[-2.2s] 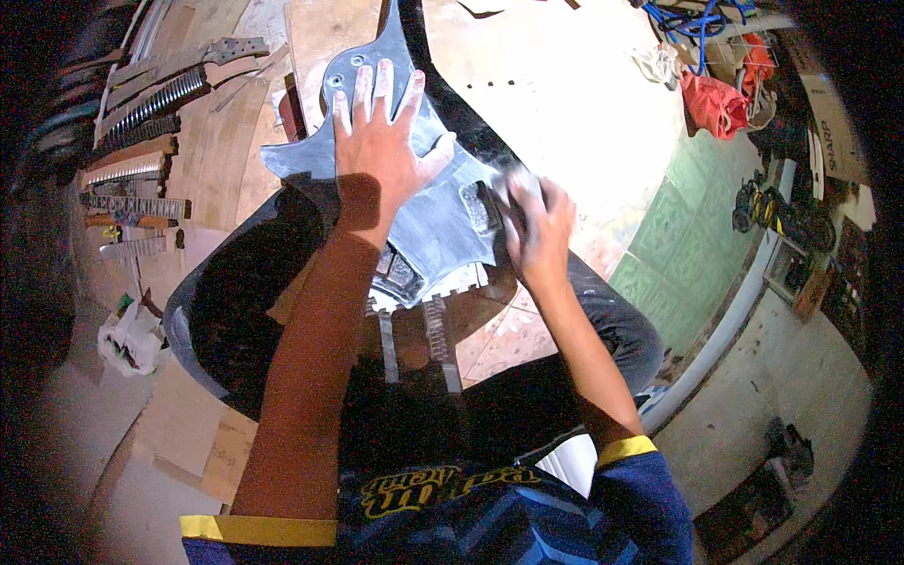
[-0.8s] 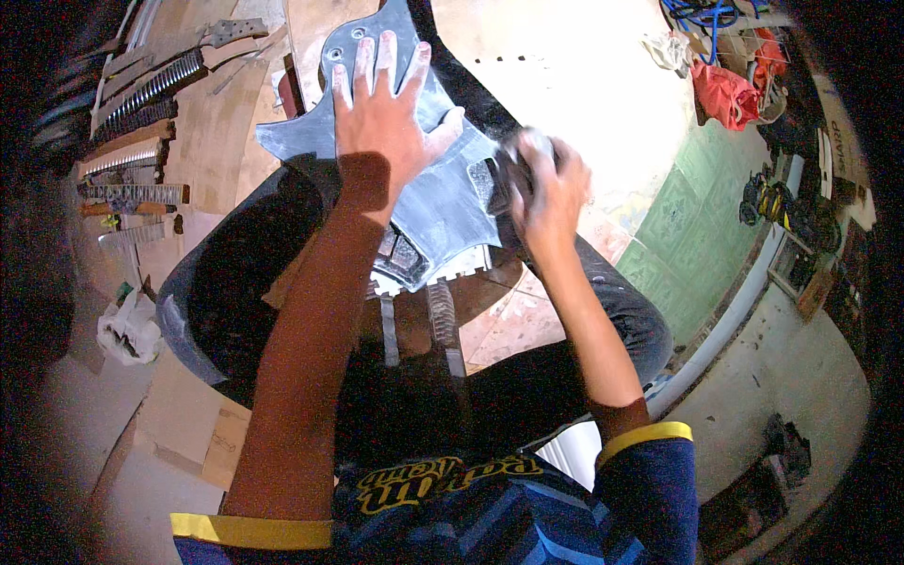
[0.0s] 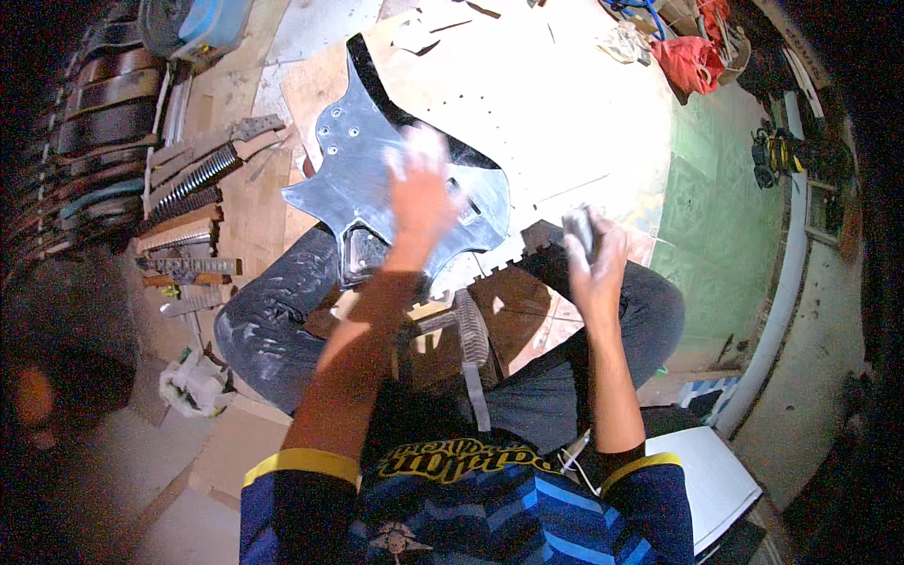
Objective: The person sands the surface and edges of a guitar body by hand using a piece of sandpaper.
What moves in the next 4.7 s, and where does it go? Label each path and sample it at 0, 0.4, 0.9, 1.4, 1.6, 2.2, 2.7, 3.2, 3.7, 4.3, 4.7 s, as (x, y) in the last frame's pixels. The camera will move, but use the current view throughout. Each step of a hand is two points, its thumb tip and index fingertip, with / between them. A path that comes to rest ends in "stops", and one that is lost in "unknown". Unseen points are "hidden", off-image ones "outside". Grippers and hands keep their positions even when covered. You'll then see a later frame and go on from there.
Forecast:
folded grey sandpaper pad: (579, 229) (589, 219) (570, 218) (560, 214) (564, 218) (558, 219) (554, 236) (527, 253) (500, 257) (498, 259) (510, 252)
left hand: (467, 181)/(438, 134) (485, 212)/(458, 158) (468, 210)/(427, 156) (466, 215)/(428, 163) (485, 252)/(477, 188) (457, 201)/(422, 143) (503, 238)/(488, 205) (507, 246)/(495, 220) (480, 251)/(467, 230) (493, 242)/(477, 228) (486, 244)/(482, 224)
right hand: (568, 241)/(588, 216) (579, 223)/(602, 205) (562, 221)/(585, 202) (547, 222)/(572, 196) (554, 223)/(577, 200) (545, 224)/(567, 199) (574, 224)/(556, 197) (556, 218)/(510, 207) (520, 225)/(488, 220) (517, 230)/(480, 215) (517, 228)/(490, 228)

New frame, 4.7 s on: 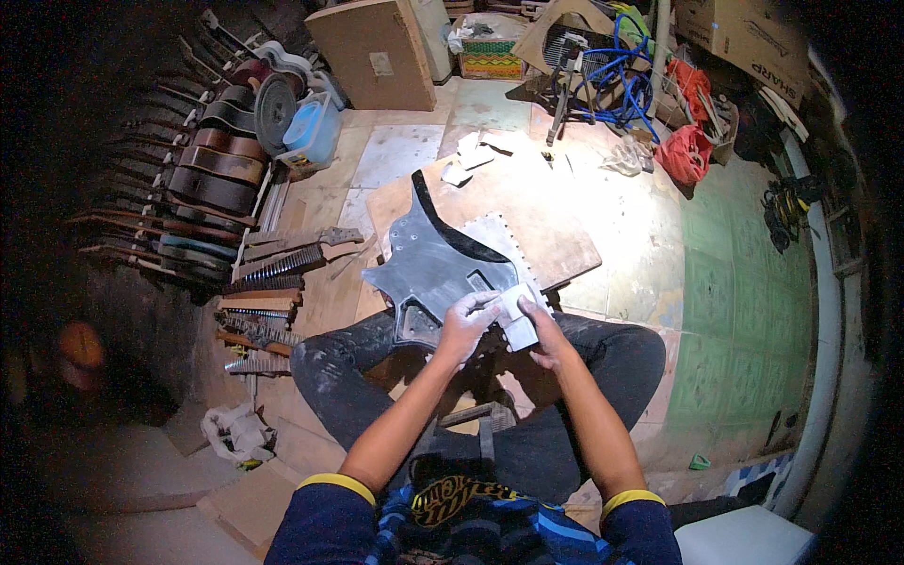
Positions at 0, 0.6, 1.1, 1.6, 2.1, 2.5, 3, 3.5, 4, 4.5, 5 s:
grey and black guitar body: (434, 268) (434, 268) (434, 268) (456, 286) (470, 294) (468, 297) (465, 296) stops
folded grey sandpaper pad: (517, 316) (523, 316) (517, 324) (550, 303) (539, 253) (515, 277) (520, 278) (528, 267) (537, 258) (544, 256) (523, 271)
left hand: (498, 308)/(497, 297) (503, 303)/(505, 295) (495, 314)/(483, 284) (443, 289)/(403, 282) (465, 281)/(444, 280) (471, 274)/(449, 268) stops
right hand: (520, 297)/(504, 302) (535, 295)/(512, 300) (522, 307)/(510, 297) (551, 290)/(557, 284) (536, 261)/(543, 237) (523, 287)/(518, 262) (527, 285)/(520, 259) (528, 278)/(523, 251) (537, 265)/(534, 238) (543, 262)/(544, 240) (527, 278)/(520, 252)

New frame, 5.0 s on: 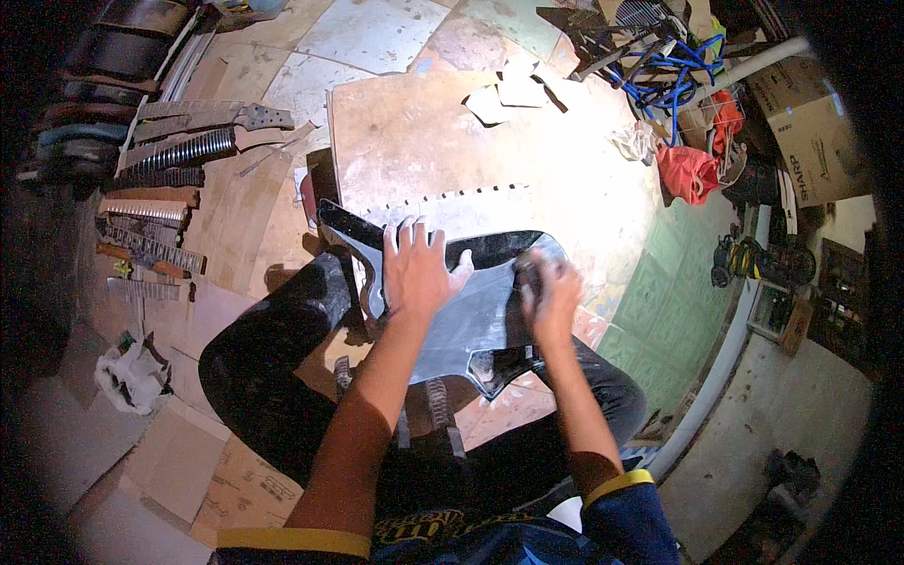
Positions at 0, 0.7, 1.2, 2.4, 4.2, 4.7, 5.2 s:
grey and black guitar body: (449, 297) (451, 297) (450, 294) (456, 297) (466, 289) stops
folded grey sandpaper pad: (528, 274) (543, 271) (556, 261) (602, 251) (637, 335) (507, 376) (485, 381)
left hand: (466, 256)/(434, 231) (467, 255)/(436, 233) (465, 256)/(434, 233) (455, 249)/(427, 224) (515, 319)/(512, 268) (497, 380)/(486, 363) (477, 385)/(481, 354)
right hand: (529, 282)/(536, 251) (540, 276)/(551, 253) (553, 267)/(565, 245) (591, 251)/(617, 236) (662, 334)/(652, 298) (507, 372)/(510, 341) (519, 362)/(484, 340)

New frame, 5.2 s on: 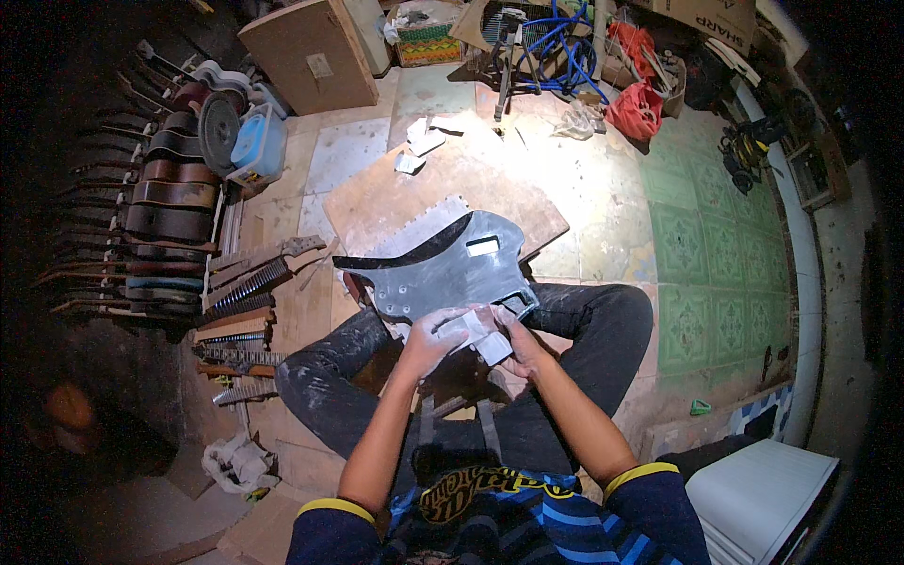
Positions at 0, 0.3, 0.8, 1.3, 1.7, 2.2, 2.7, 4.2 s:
grey and black guitar body: (441, 278) (441, 278) (441, 278) (441, 278) (441, 278) (441, 278) (442, 282) (435, 252)
folded grey sandpaper pad: (480, 335) (483, 331) (486, 334) (475, 337) (475, 348) (498, 345) (544, 324) (522, 285)
left hand: (466, 334)/(464, 313) (469, 333)/(465, 312) (466, 334)/(464, 312) (457, 343)/(458, 341) (465, 349)/(464, 342) (487, 350)/(484, 341) (474, 350)/(468, 298) (450, 321)/(437, 248)
right hand: (498, 307)/(473, 308) (494, 312)/(479, 305) (494, 314)/(477, 308) (464, 345)/(471, 324) (463, 363)/(477, 330) (487, 361)/(500, 325) (543, 311)/(555, 304) (520, 298)/(513, 273)

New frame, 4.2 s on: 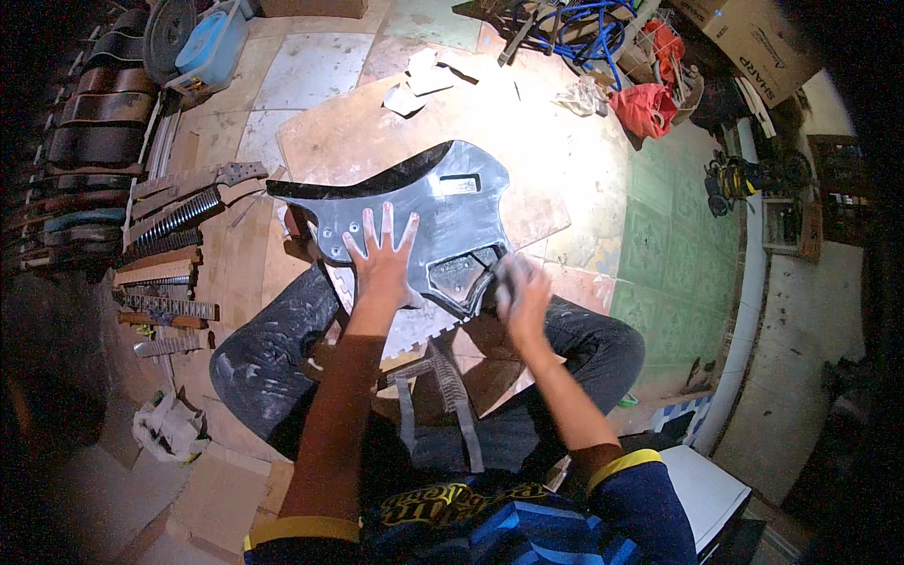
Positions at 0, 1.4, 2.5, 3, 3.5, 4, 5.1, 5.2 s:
grey and black guitar body: (414, 222) (412, 222) (412, 225) (409, 225) (412, 226) (412, 224) (443, 253) (440, 253)
folded grey sandpaper pad: (507, 278) (500, 287) (502, 281) (490, 303) (497, 287) (548, 274) (526, 268) (516, 272)
left hand: (417, 304)/(416, 216) (411, 294)/(411, 213) (418, 302)/(418, 215) (414, 303)/(413, 217) (414, 302)/(414, 216) (404, 260)/(367, 180) (421, 293)/(360, 264) (426, 289)/(377, 251)
right hand: (501, 291)/(501, 263) (491, 294)/(497, 275) (496, 293)/(497, 272) (487, 310)/(483, 290) (489, 297)/(492, 273) (536, 276)/(553, 256) (509, 283)/(522, 263) (513, 281)/(526, 264)

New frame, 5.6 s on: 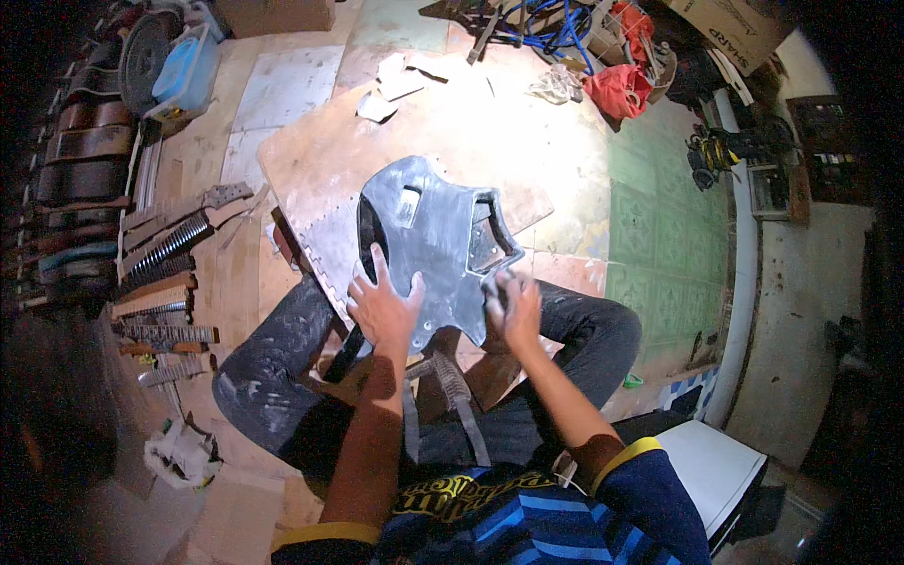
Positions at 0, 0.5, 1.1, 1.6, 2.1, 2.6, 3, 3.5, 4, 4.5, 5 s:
folded grey sandpaper pad: (496, 287) (501, 285) (496, 288) (524, 269) (521, 263) (508, 274) (517, 267) (519, 264) (524, 261) (512, 272) (557, 244)
right hand: (496, 292)/(506, 270) (502, 284)/(511, 265) (503, 288)/(510, 267) (511, 278)/(521, 262) (512, 277)/(518, 260) (507, 281)/(518, 271) (512, 280)/(527, 268) (509, 278)/(521, 256) (508, 280)/(519, 258) (508, 288)/(514, 263) (545, 247)/(563, 235)

